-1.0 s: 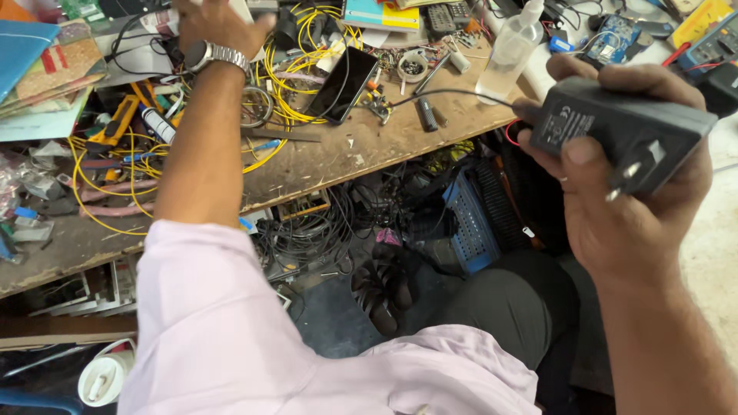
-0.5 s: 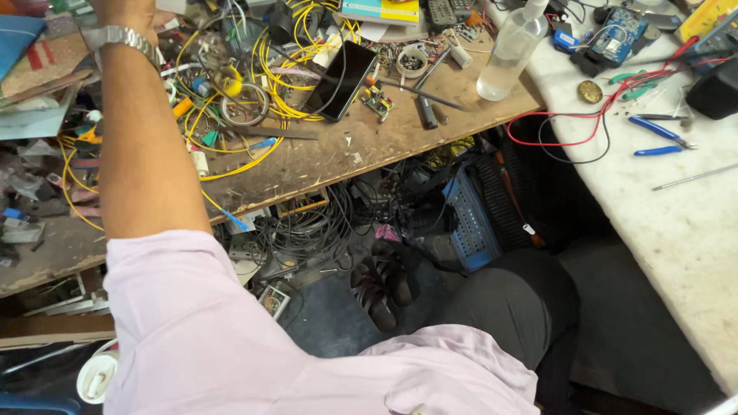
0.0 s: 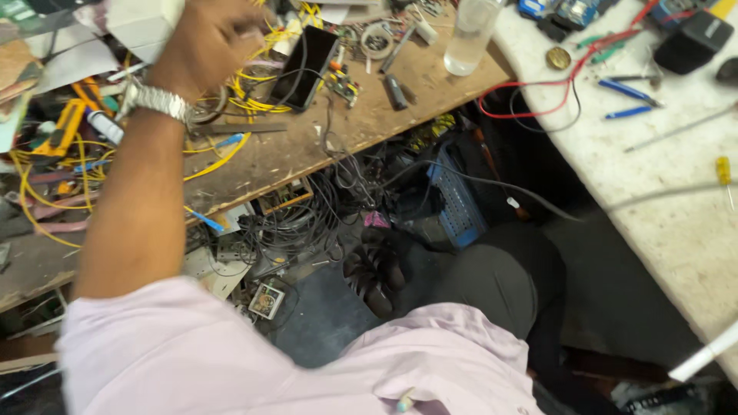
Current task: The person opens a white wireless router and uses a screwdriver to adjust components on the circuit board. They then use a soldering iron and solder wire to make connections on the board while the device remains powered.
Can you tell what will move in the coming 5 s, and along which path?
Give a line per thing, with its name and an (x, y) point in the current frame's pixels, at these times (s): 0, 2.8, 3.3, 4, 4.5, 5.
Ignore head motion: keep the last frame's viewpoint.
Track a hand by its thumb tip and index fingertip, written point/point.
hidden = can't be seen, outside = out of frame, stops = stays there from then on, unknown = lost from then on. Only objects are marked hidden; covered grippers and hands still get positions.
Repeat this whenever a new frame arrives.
black power adapter with cable: (507, 190) outside outside outside outside outside
left hand: (257, 54)/(263, 29) outside outside outside outside outside

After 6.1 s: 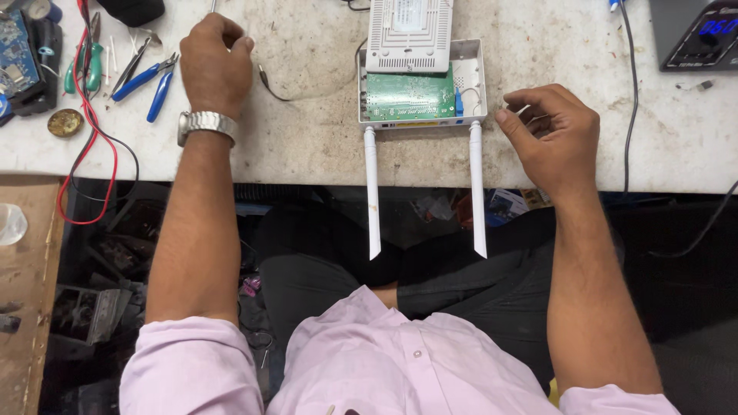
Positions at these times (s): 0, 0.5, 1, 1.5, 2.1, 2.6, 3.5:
black power adapter with cable: (311, 92) (311, 85) (332, 76) (343, 73) (342, 65) (343, 64) outside
left hand: (250, 25)/(243, 23) (257, 21)/(256, 22) (379, 142)/(371, 146) (388, 143)/(381, 151) (395, 133)/(380, 145) (392, 128)/(381, 140) (387, 196)/(365, 169)
right hand: (500, 110)/(508, 101) (491, 115)/(506, 100) (448, 141)/(482, 42) (445, 141)/(474, 31) (449, 143)/(472, 37) stops

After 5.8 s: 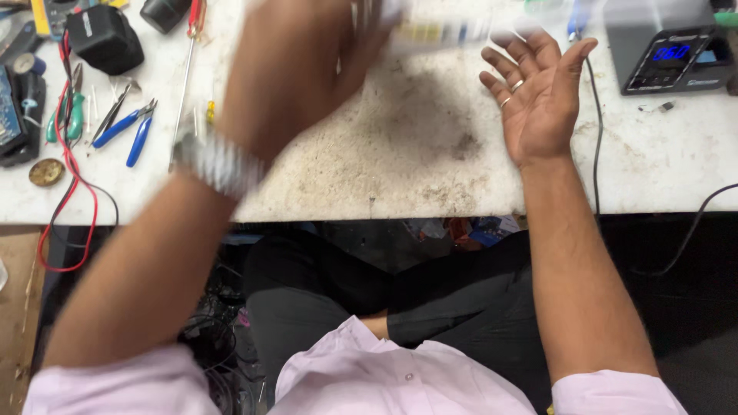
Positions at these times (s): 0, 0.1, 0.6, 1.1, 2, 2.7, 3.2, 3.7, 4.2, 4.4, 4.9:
white wireless router with antennas and loose cover: (427, 23) (394, 93) (379, 126) (387, 138) (386, 139) (389, 139) (388, 139) (387, 136) (410, 129) (424, 97) (469, 39)
black metal tweezers: (111, 115) (111, 115) (111, 115) (111, 115) (111, 115) (111, 115) (111, 115) (111, 115) (111, 115) (112, 104) (72, 86)
left hand: (398, 65)/(382, 56) (382, 141)/(382, 122) (320, 197)/(321, 178) (329, 156)/(323, 138) (319, 193)/(315, 161) (341, 178)/(326, 167) (270, 161)/(274, 156) (176, 134)/(155, 137) (92, 115)/(87, 117) (100, 106)/(91, 107) (94, 101)/(81, 94)
right hand: (582, 49)/(508, 26) (579, 50)/(504, 31) (427, 128)/(439, 83) (446, 139)/(464, 149) (442, 125)/(453, 108) (438, 128)/(443, 99) (452, 116)/(450, 89) (450, 212)/(454, 93) (444, 155)/(450, 63) (488, 84)/(483, 15) (582, 36)/(495, 14)

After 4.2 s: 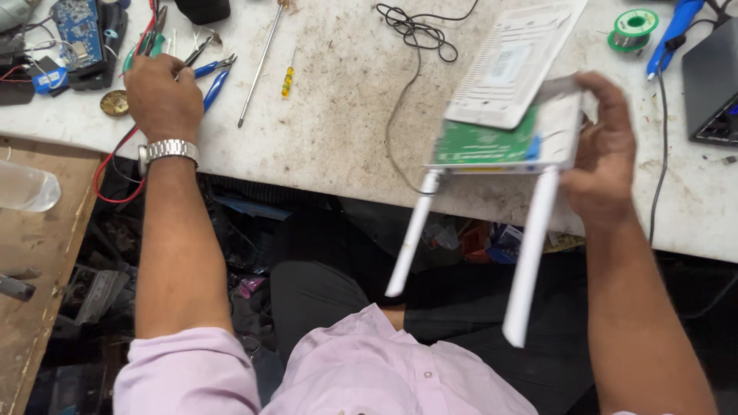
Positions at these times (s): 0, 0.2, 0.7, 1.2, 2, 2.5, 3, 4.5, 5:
white wireless router with antennas and loose cover: (507, 129) (529, 103) (573, 58) (546, 134) (497, 80) (602, 62) (576, 101) (548, 105) (471, 105)
black metal tweezers: (195, 53) (199, 51) (182, 25) (448, 154) (408, 107) (494, 165) (454, 25) (555, 15) (439, 20)
left hand: (188, 57)/(182, 58) (195, 50)/(185, 49) (203, 44)/(191, 35) (460, 177)/(485, 156) (445, 131)/(441, 83) (521, 170)/(548, 112) (528, 49)/(540, 24) (564, 42)/(598, 14) (488, 37)/(487, 22)
right hand: (531, 161)/(560, 76) (598, 101)/(601, 38) (684, 77)/(600, 41) (611, 60)/(529, 66) (541, 93)/(519, 67) (575, 58)/(524, 54) (541, 72)/(517, 88) (542, 62)/(514, 86) (557, 65)/(483, 77)

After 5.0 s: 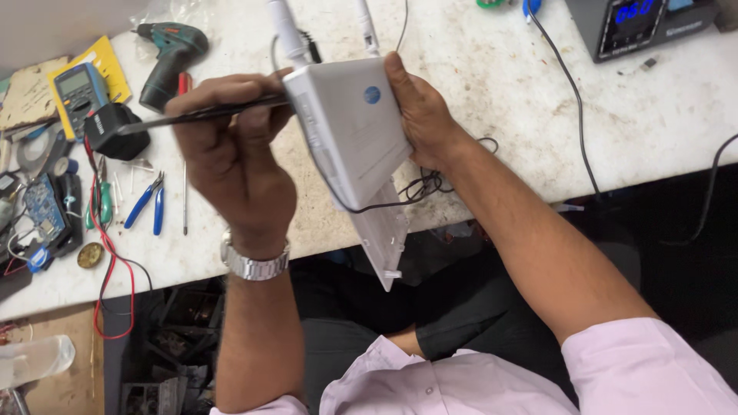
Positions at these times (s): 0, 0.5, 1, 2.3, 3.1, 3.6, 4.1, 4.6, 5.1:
white wireless router with antennas and loose cover: (352, 129) (340, 136) (422, 121) (344, 117) (471, 95) (480, 115) (478, 131) (477, 136) (482, 138)
black metal tweezers: (208, 113) (188, 130) (291, 102) (193, 79) (373, 148) (420, 134) (418, 189) (437, 201) (439, 200)
left hand: (257, 106)/(246, 95) (234, 127)/(223, 123) (333, 97)/(322, 83) (243, 84)/(237, 78) (392, 127)/(378, 110) (423, 158)/(412, 132) (412, 202)/(410, 180) (434, 215)/(429, 194) (434, 214)/(432, 195)
right hand: (398, 64)/(353, 98) (398, 63)/(359, 92) (393, 64)/(371, 113) (402, 60)/(352, 90) (471, 40)/(418, 81) (477, 36)/(423, 89) (503, 50)/(440, 90) (486, 66)/(445, 96) (504, 41)/(448, 102)

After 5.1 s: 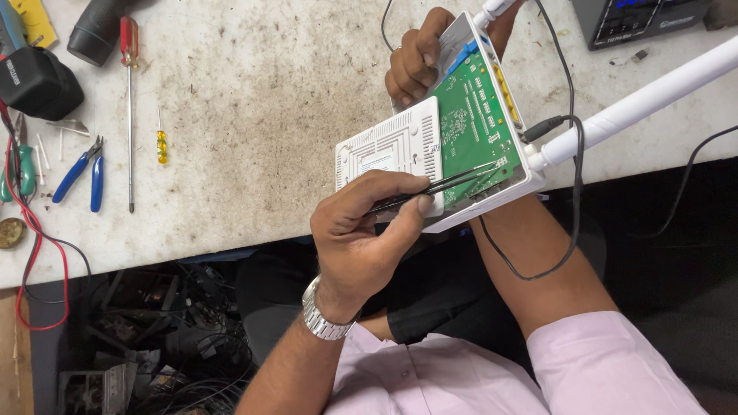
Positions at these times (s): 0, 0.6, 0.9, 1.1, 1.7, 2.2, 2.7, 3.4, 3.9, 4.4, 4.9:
white wireless router with antennas and loose cover: (475, 123) (397, 95) (341, 86) (335, 92) (473, 124) (470, 127) (454, 118) (329, 63) (323, 61) (491, 114) (495, 119)
black metal tweezers: (429, 189) (363, 102) (383, 123) (397, 137) (443, 184) (452, 184) (420, 155) hidden hidden (414, 145) (475, 111)
left hand: (423, 205)/(422, 184) (343, 124)/(349, 102) (276, 110)/(293, 80) (266, 108)/(289, 80) (426, 191)/(432, 172) (437, 196)/(448, 173) (405, 162)/(414, 145) (233, 60)/(268, 44) (233, 54)/(262, 38) (398, 157)/(413, 129) (462, 122)/(467, 96)
right hand: (510, 16)/(443, 81) (465, 20)/(401, 47) (428, 26)/(377, 44) (425, 30)/(375, 46) (503, 9)/(434, 69) (522, 15)/(446, 77) (487, 5)/(420, 65) (400, 46)/(367, 16) (408, 40)/(372, 15) outside/(427, 64) (501, 46)/outside

